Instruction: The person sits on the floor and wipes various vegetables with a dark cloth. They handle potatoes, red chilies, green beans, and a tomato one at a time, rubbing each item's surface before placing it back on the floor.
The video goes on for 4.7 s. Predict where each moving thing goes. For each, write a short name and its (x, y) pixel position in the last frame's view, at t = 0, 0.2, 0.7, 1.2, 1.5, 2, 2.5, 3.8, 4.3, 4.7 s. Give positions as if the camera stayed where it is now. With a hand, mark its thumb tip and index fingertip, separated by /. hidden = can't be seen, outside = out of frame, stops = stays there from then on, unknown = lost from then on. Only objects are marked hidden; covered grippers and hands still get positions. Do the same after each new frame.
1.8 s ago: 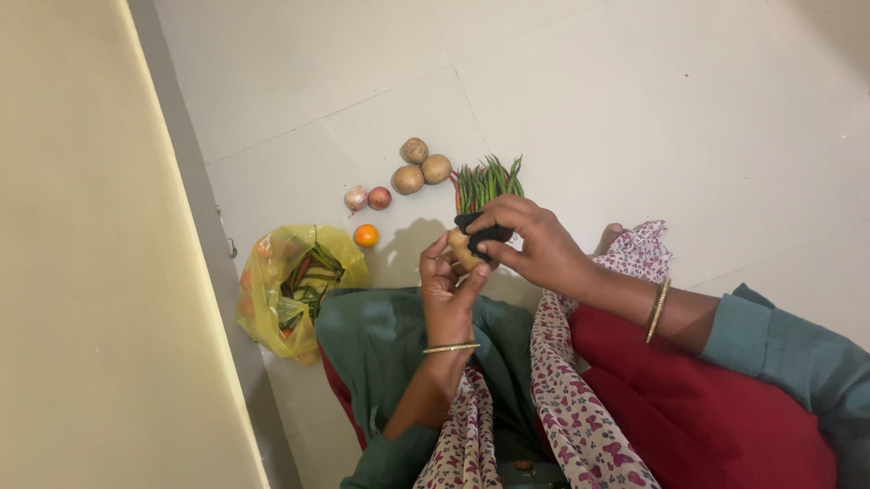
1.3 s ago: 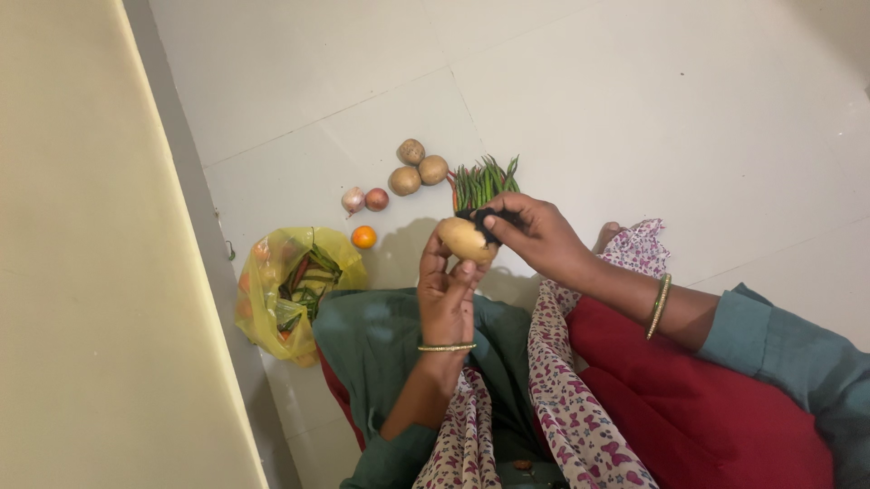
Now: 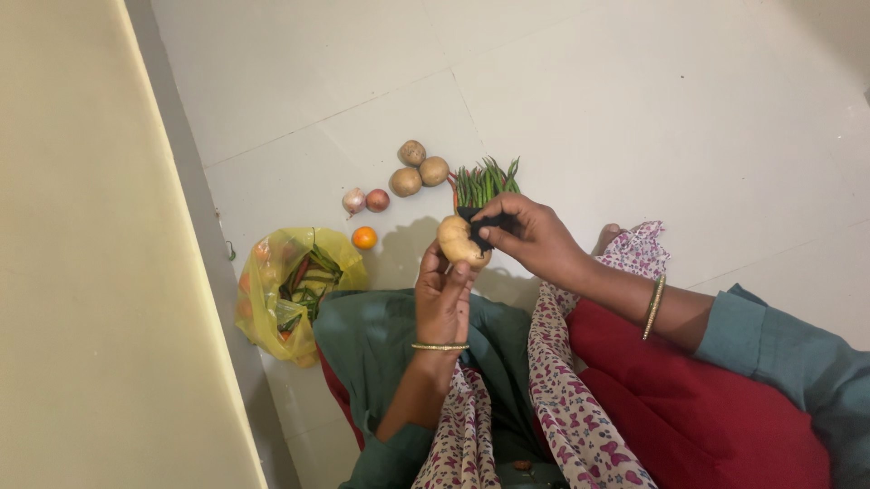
oval light brown potato: (459, 242) (455, 238) (484, 258) (456, 243) (476, 259) (469, 248) (457, 248) (467, 249) (459, 241) (457, 244)
left hand: (466, 263)/(452, 231) (462, 260)/(443, 227) (477, 270)/(468, 236) (456, 264)/(443, 227) (476, 268)/(467, 235) (463, 261)/(454, 232) (476, 262)/(463, 231) (482, 270)/(446, 231) (476, 263)/(437, 226) (475, 264)/(440, 228)

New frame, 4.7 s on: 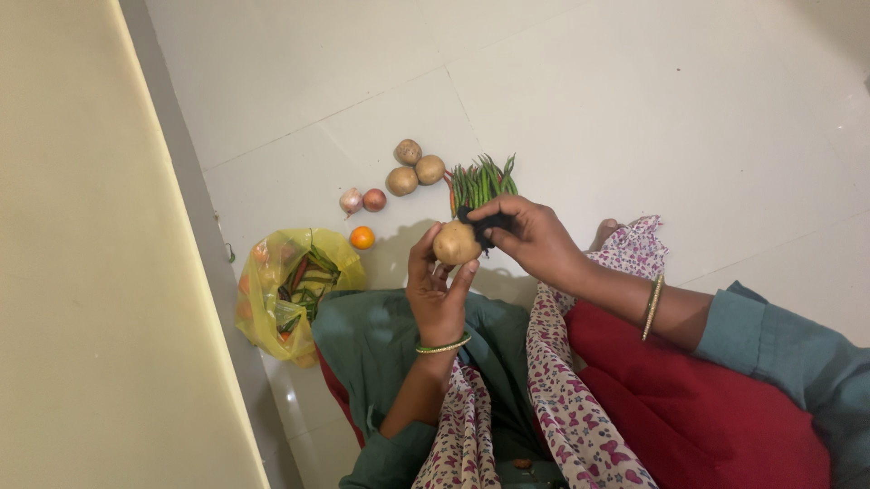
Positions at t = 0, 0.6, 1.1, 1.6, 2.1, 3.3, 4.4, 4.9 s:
oval light brown potato: (455, 243) (438, 242) (472, 255) (452, 244) (473, 257) (476, 258) (476, 258) (455, 242)
small dark cloth: (488, 227) (463, 245) (477, 228) (474, 228) (468, 230) (468, 231) (480, 228) (483, 230)
left hand: (473, 263)/(437, 227) (461, 260)/(440, 229) (477, 271)/(456, 231) (451, 259)/(438, 236) (475, 267)/(462, 239) (479, 270)/(465, 239) (479, 267)/(468, 233) (458, 259)/(439, 231)
right hand: (485, 234)/(470, 218) (481, 255)/(457, 243) (482, 233)/(463, 224) (482, 239)/(460, 221) (488, 244)/(461, 230) (482, 242)/(460, 229) (480, 236)/(466, 225) (480, 238)/(468, 222)

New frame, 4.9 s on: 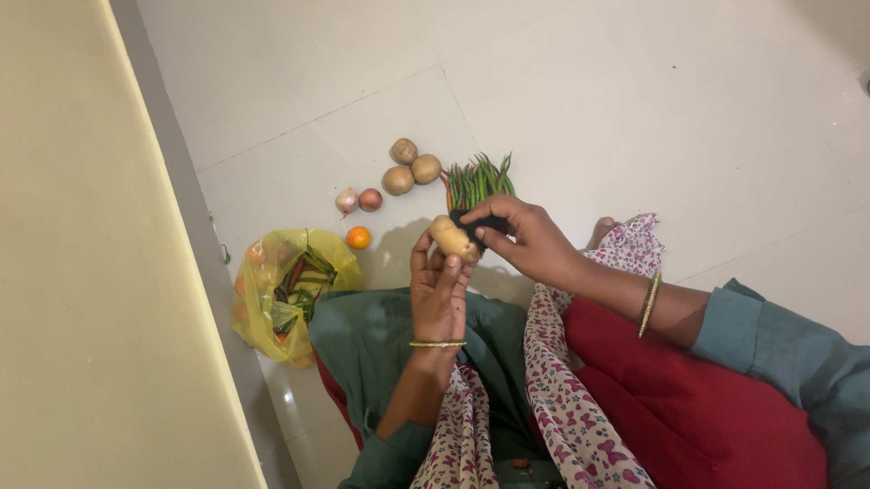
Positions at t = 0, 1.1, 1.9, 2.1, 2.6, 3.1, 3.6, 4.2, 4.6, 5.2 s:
oval light brown potato: (453, 239) (464, 240) (462, 250) (470, 250) (466, 244) (444, 245) (390, 177) (377, 169) (386, 168) (377, 166)
small dark cloth: (481, 227) (488, 218) (476, 230) (482, 222) (491, 229) (495, 238) (517, 228) (570, 237) (566, 242) (529, 256)
left hand: (456, 256)/(436, 228) (472, 261)/(450, 230) (484, 272)/(450, 236) (485, 274)/(448, 239) (480, 266)/(450, 228) (458, 264)/(437, 227) (393, 195)/(386, 161) (372, 182)/(378, 160) (379, 183)/(387, 159) (335, 211)/(333, 184)
right hand: (478, 235)/(466, 219) (485, 222)/(475, 214) (480, 243)/(471, 227) (481, 230)/(473, 221) (487, 227)/(482, 224) (499, 245)/(493, 232) (525, 234)/(519, 223) (578, 248)/(570, 237) (574, 253)/(566, 241) (541, 266)/(530, 254)

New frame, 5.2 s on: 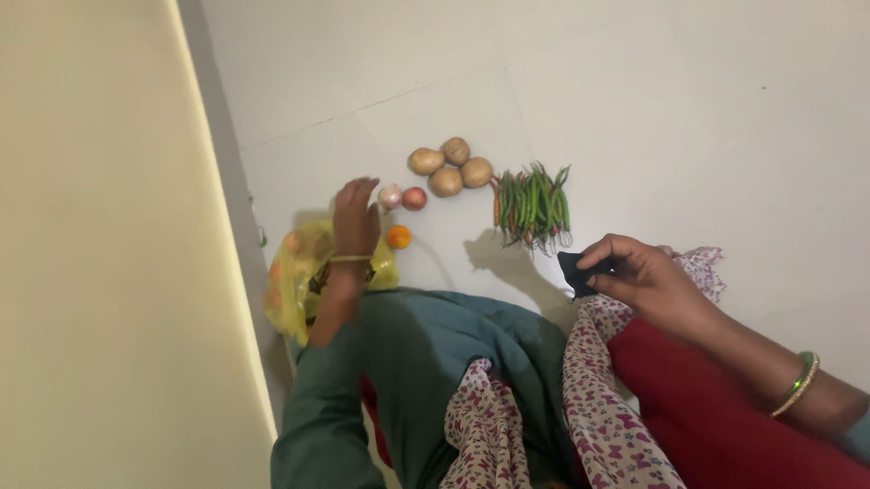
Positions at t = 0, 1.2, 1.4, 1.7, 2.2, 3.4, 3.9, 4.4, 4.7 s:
small dark cloth: (580, 272) (557, 280) stops
left hand: (374, 206)/(376, 179) (331, 276)/(327, 269) (342, 261)/(327, 248) (352, 285)/(326, 254) (333, 268)/(335, 257) (346, 266)/(346, 257) (340, 267)/(338, 267) (317, 279)/(316, 276) (316, 278)/(292, 288)
right hand: (592, 283)/(582, 269) (571, 287)/(560, 279) stops

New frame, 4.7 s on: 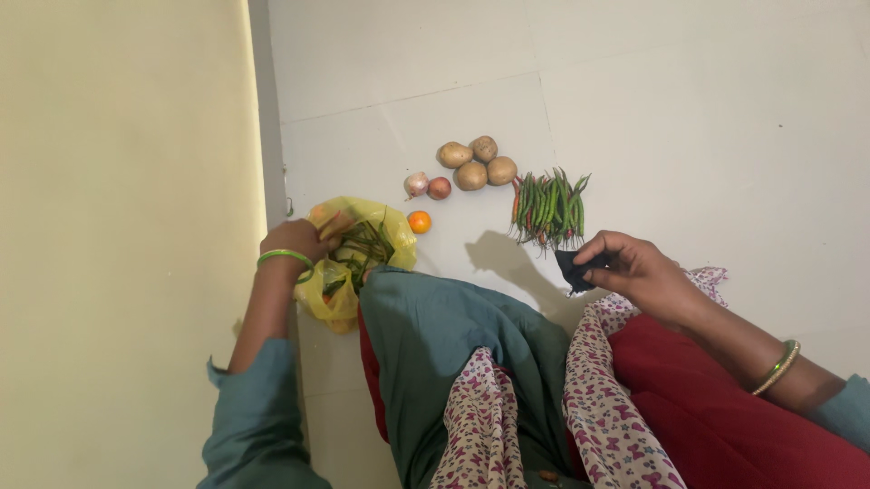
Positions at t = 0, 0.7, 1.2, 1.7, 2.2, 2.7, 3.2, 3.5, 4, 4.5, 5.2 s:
small dark cloth: (576, 269) (517, 254) (575, 256) (566, 256) (575, 252) (577, 251) (576, 255) (573, 252) (566, 254) (571, 257) (574, 258)
pair of red chilies: hidden (485, 260) (478, 240) (517, 237) (539, 240) (540, 240) (537, 246) (524, 246) (532, 245) (549, 240) (550, 238)
left hand: (337, 243)/(313, 250) (513, 283)/(506, 297) (502, 257)/(505, 234) (524, 258)/(535, 257) (545, 261)/(550, 252) (555, 264)/(552, 250) (560, 269)/(554, 256) (560, 267)/(553, 258) (555, 278)/(553, 257) (558, 280)/(565, 257) (545, 264)/(560, 260)
right hand: (588, 277)/(579, 268) (546, 281)/(515, 255) (564, 270)/(563, 249) (563, 260)/(555, 244) (572, 251)/(554, 234) (570, 252)/(573, 235) (577, 252)/(562, 236) (582, 248)/(564, 233) (568, 261)/(567, 223) (563, 265)/(572, 210) (565, 262)/(570, 207)

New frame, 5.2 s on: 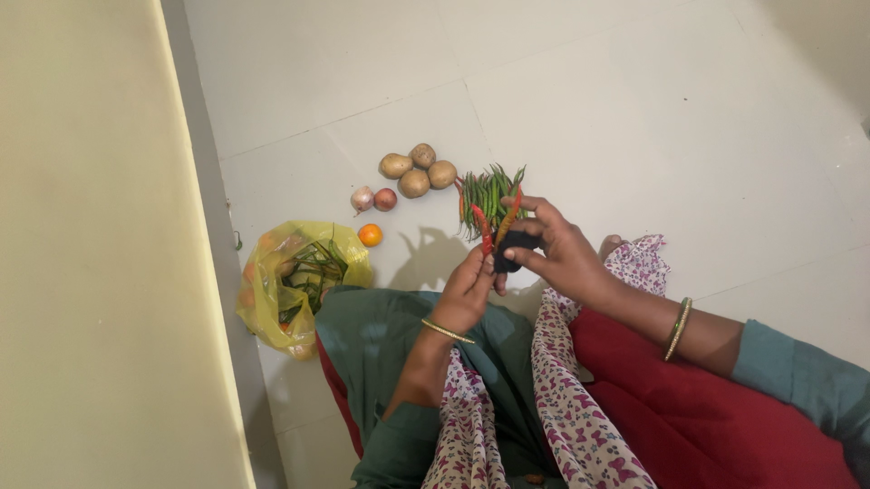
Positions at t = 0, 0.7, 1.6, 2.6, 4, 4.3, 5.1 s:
small dark cloth: (515, 249) (517, 255) (516, 249) (527, 227) (536, 229) (522, 249) (529, 241)
pair of red chilies: (495, 232) (516, 233) (519, 220) (482, 229) (521, 251) (516, 228) (517, 236)
left hand: (493, 258)/(508, 252) (505, 276)/(514, 266) (502, 271)/(510, 271) (482, 265)/(492, 266) (516, 285)/(525, 291) (509, 274)/(520, 278) (511, 278)/(520, 282)
right hand: (508, 253)/(504, 200) (504, 260)/(498, 208) (508, 250)/(509, 196) (529, 224)/(533, 187) (516, 235)/(520, 192) (506, 255)/(502, 210) (509, 247)/(508, 203)

